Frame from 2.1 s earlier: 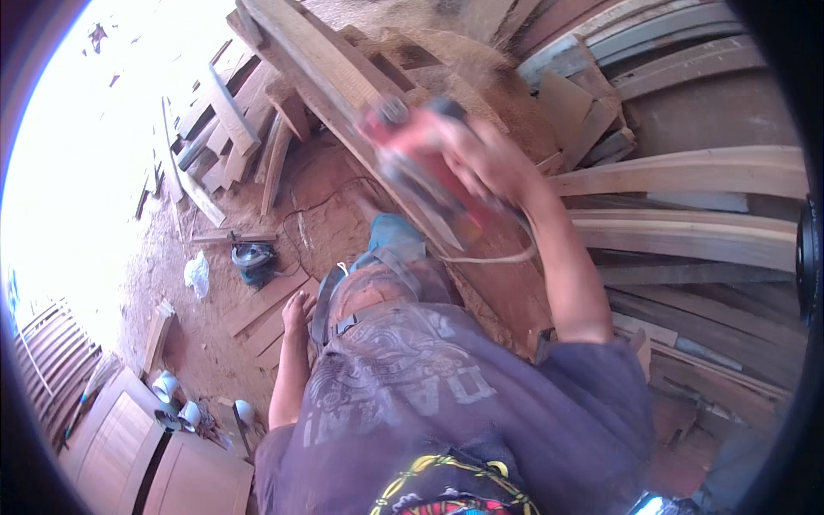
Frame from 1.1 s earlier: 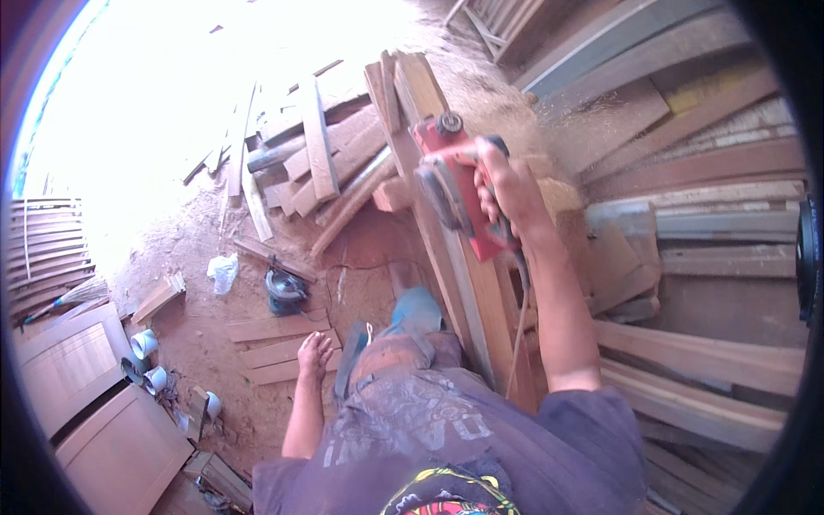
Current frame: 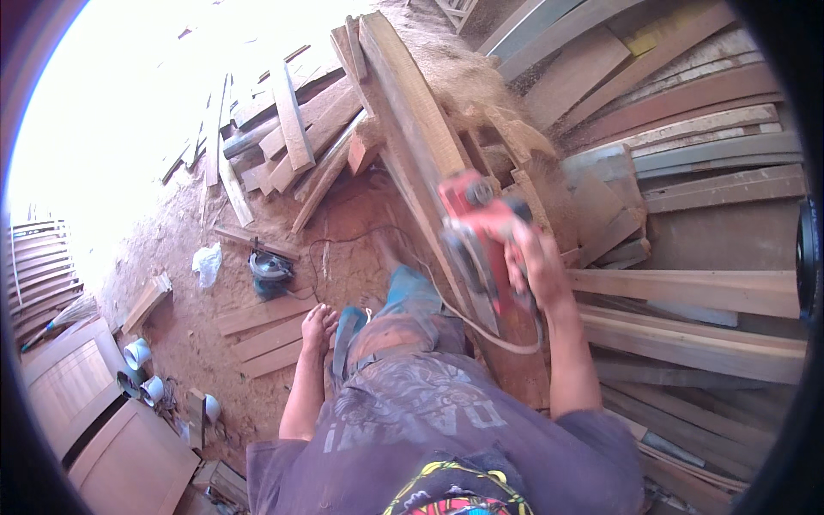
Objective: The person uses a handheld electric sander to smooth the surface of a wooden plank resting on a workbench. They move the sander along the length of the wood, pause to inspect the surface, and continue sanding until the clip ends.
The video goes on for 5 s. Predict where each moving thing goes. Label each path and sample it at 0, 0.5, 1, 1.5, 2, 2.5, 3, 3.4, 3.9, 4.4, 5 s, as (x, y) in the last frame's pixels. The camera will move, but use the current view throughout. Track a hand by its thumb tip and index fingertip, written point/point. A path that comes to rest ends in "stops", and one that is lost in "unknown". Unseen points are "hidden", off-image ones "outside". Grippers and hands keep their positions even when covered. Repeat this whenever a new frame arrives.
red electric hand planer: (483, 242) (474, 198) (516, 325) (457, 166) (378, 14) (469, 195) (534, 374) (555, 370) (543, 350) (538, 352) (541, 357)
thick pale wooden plank: (422, 129) (422, 129) (422, 129) (422, 129) (422, 129) (422, 129) (422, 129) (428, 159) (388, 146) (411, 121) (430, 127)
left hand: (321, 306)/(322, 303) (317, 321)/(316, 317) (316, 290)/(315, 285) (307, 291)/(308, 290) (311, 290)/(308, 288) (304, 309)/(303, 305) (430, 313)/(413, 278) (485, 299)/(440, 260) (538, 319)/(478, 245) (564, 319)/(493, 231) (560, 321)/(474, 223)
right hand: (521, 222)/(515, 258) (496, 154)/(492, 197) (550, 332)/(539, 355) (488, 142)/(485, 179) outside (497, 162)/(473, 180) (570, 379)/(544, 389) (577, 370)/(556, 378) (557, 349)/(542, 358) stops

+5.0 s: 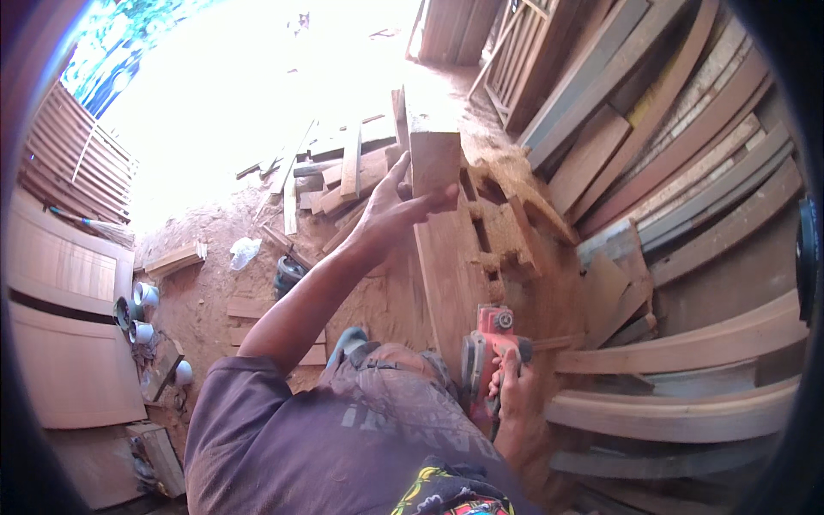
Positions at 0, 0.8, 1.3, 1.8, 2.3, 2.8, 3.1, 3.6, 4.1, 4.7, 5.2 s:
red electric hand planer: (494, 358) (461, 311) (435, 173) (458, 287) (427, 150) (415, 80) (416, 116) (444, 262) (479, 381) (513, 399) (500, 396)
thick pale wooden plank: (431, 154) (449, 207) (449, 207) (449, 207) (449, 207) (449, 207) (449, 207) (449, 207) (436, 198) (413, 251) (430, 253)
left hand: (456, 202)/(416, 162) (412, 320)/(390, 281) (353, 285)/(331, 268) (314, 307)/(300, 306) (316, 263)/(306, 269) (309, 255)/(300, 265) (299, 273)/(291, 279) (296, 290)/(289, 289) (459, 259)/(433, 230) (403, 316)/(407, 312) (430, 331)/(432, 327)
right hand: (510, 352)/(497, 366) (481, 307)/(472, 335) (449, 134)/(439, 165) (492, 292)/(473, 317) (448, 127)/(437, 151) (420, 54)/(414, 66) (428, 86)/(425, 107) (476, 249)/(458, 279) (509, 397)/(483, 409) (536, 408)/(513, 420) (525, 403)/(503, 415)

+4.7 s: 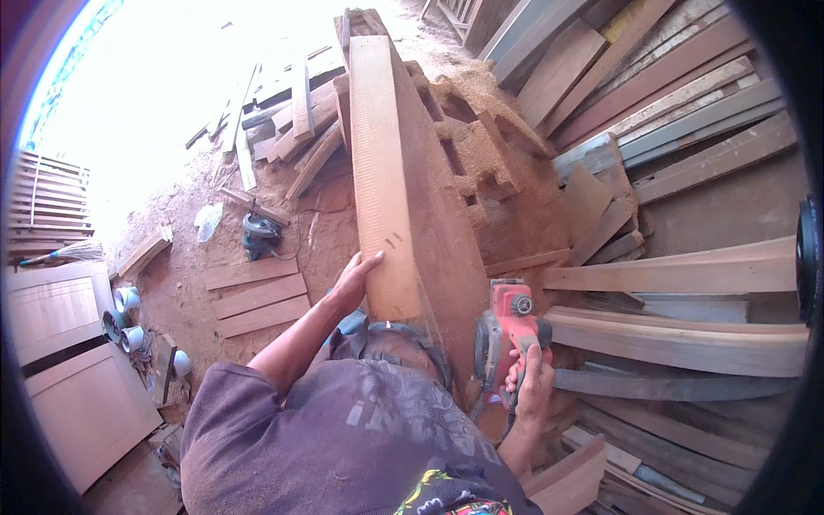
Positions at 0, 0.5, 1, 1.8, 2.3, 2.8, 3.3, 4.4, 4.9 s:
red electric hand planer: (512, 335) (498, 333) (490, 323) (479, 321) (472, 315) (471, 316) (472, 311) (454, 318) (424, 231)
thick pale wooden plank: (381, 180) (400, 180) (465, 80) (408, 93) (366, 93) (412, 90) (458, 74) (422, 152) (422, 152)
left hand: (382, 256)/(384, 250) (413, 270)/(414, 263) (441, 188)/(457, 127) (359, 204)/(396, 151) (348, 198)/(350, 159) (404, 208)/(406, 165) (465, 175)/(458, 129) (377, 248)/(359, 234) (315, 275)/(312, 274)
right hand: (537, 344)/(515, 356) (525, 339)/(503, 352) (519, 323)/(500, 336) (496, 311)/(483, 329) (483, 307)/(473, 322) (483, 303)/(472, 318) (489, 300)/(478, 318) (475, 332)/(468, 348) (446, 230)/(441, 259)

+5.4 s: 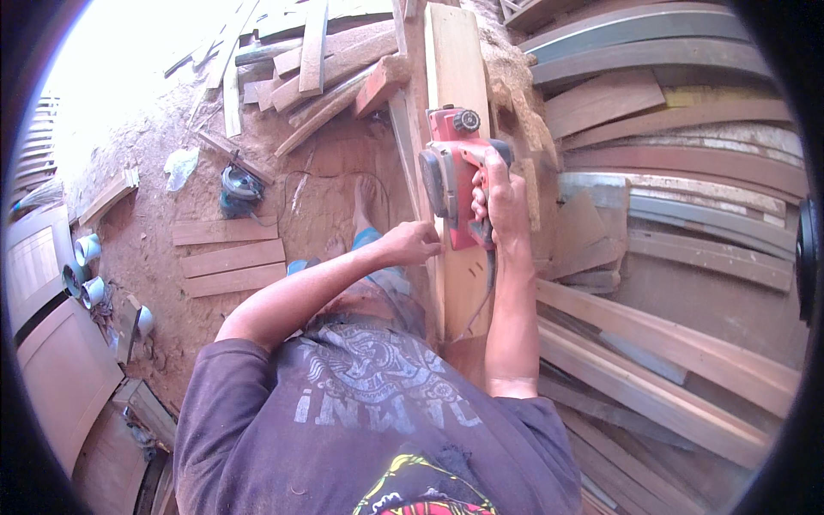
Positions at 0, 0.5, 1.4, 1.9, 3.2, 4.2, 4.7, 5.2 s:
red electric hand planer: (458, 174) (451, 18) (479, 331) (483, 246) (494, 73) (487, 372) (486, 369) (478, 351)
thick pale wooden plank: (461, 154) (461, 154) (461, 154) (461, 154) (461, 154) (428, 166) (450, 167) (567, 145)
left hand: (438, 249)/(431, 241) (440, 257)/(425, 248) (432, 180)/(419, 144) (424, 213)/(423, 154) (434, 200)/(420, 170) (415, 302)/(455, 286) (445, 296)/(450, 289) (594, 344)/(594, 291)
right hand: (493, 150)/(477, 181) outside (500, 349)/(485, 367) (513, 244)/(497, 270) (530, 78)/(497, 85) (502, 384)/(483, 381) (498, 368)/(485, 371) (491, 352)/(479, 357)

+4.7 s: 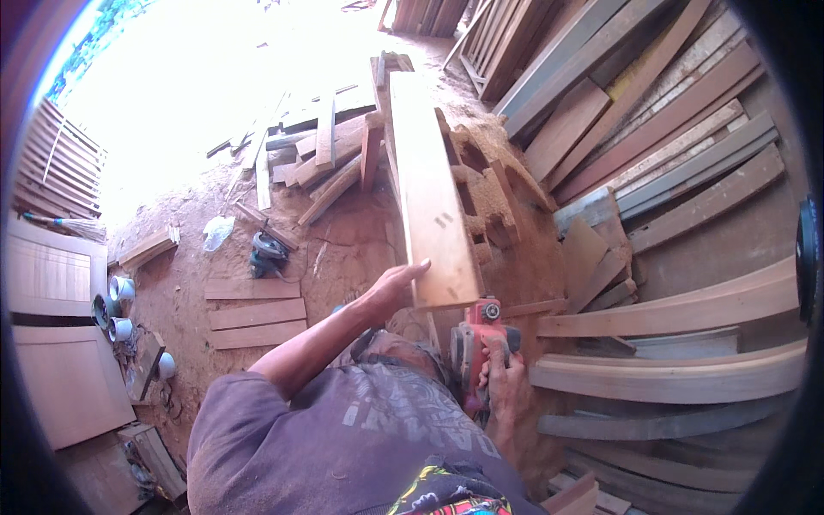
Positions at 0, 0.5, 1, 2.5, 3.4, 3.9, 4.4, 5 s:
red electric hand planer: (484, 348) (469, 338) (470, 337) (475, 335) (464, 338) (475, 329) (496, 331) (513, 348)
thick pale wooden plank: (427, 187) (479, 113) (477, 109) (431, 119) (470, 113) (423, 190) (427, 199) (428, 199)
left hand: (423, 261)/(435, 271) (495, 158)/(498, 150) (487, 143)/(492, 141) (387, 165)/(413, 150) (476, 154)/(480, 144) (425, 254)/(426, 248) (435, 319)/(441, 264) (412, 319)/(453, 275)
right hand: (496, 340)/(486, 355) (484, 325)/(477, 341) (478, 324)/(470, 340) (469, 323)/(465, 338) (475, 322)/(468, 336) (482, 341)/(472, 351) (487, 358)/(471, 367) (479, 357)/(478, 360)

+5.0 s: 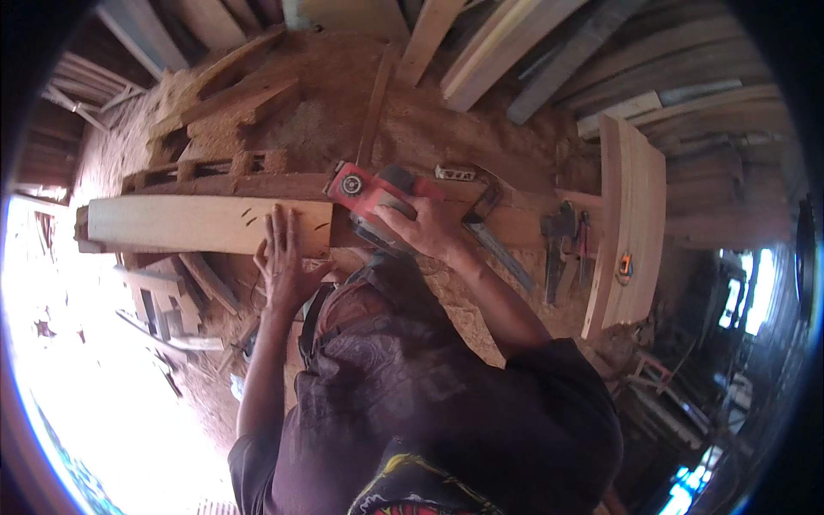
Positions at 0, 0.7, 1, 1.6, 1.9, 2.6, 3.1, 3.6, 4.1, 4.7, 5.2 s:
red electric hand planer: (382, 203) (359, 240) (359, 240) (359, 240) (404, 220) (397, 227) (246, 254) (339, 256) (214, 244) (258, 224) (293, 229)
metal try square: (489, 236) hidden hidden (290, 304) (277, 283) (288, 251) (245, 357) (256, 364) (249, 359) (247, 369) (147, 279)
left hand: (330, 263)/(290, 208) (322, 260)/(315, 193) (314, 251)/(305, 185) (258, 280)/(269, 256) (277, 284)/(270, 270) (293, 279)/(290, 270) (269, 384)/(261, 377) (275, 392)/(269, 387) (268, 387)/(262, 382) (268, 400)/(263, 394) (158, 273)/(154, 266)
right hand: (391, 213)/(397, 205) (487, 235)/(491, 220) (503, 229)/(510, 222) (345, 270)/(331, 239) (412, 204)/(423, 187) (409, 222)/(414, 235) (223, 225)/(256, 230) (352, 241)/(378, 248) (182, 213)/(207, 225) (247, 192)/(278, 207) (295, 198)/(321, 216)

